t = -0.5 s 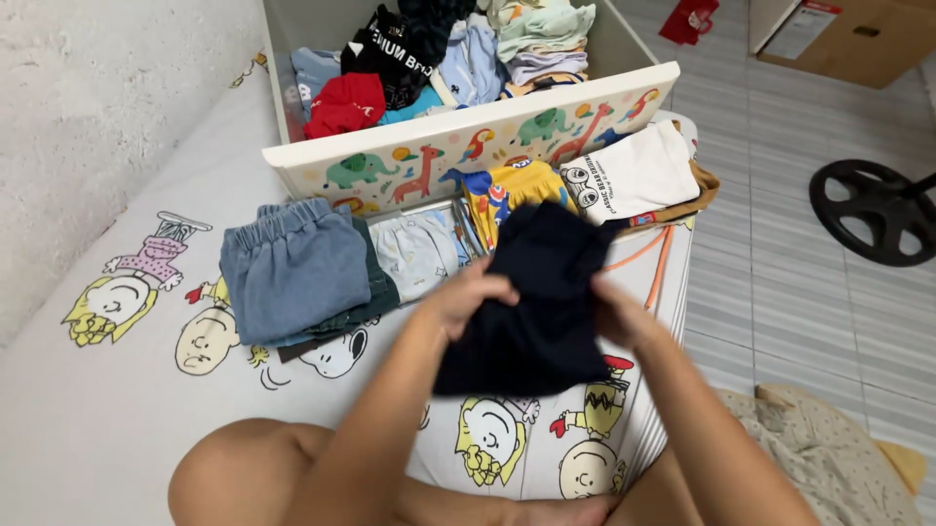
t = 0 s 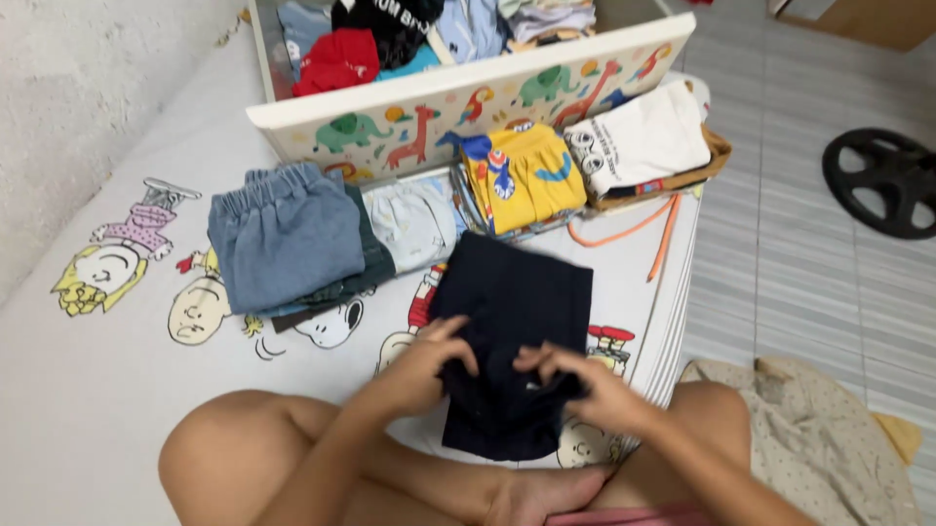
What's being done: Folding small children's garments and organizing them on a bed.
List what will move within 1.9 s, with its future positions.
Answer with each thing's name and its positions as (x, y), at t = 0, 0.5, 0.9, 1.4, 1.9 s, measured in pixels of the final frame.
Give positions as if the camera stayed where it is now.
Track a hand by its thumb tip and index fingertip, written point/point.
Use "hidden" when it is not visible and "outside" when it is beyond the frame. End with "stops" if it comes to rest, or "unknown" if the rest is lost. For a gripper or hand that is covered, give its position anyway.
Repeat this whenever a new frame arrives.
dark navy shorts: (515, 339) (524, 354) (538, 303) (539, 306) (372, 180)
left hand: (438, 377)/(468, 366) (489, 309)/(491, 293) (477, 272)/(508, 296) (505, 301)/(472, 291) (307, 244)/(307, 235)
right hand: (562, 413)/(549, 387) (545, 436)/(530, 413) (574, 293)/(557, 301) (571, 310)/(596, 311) (425, 186)/(423, 167)

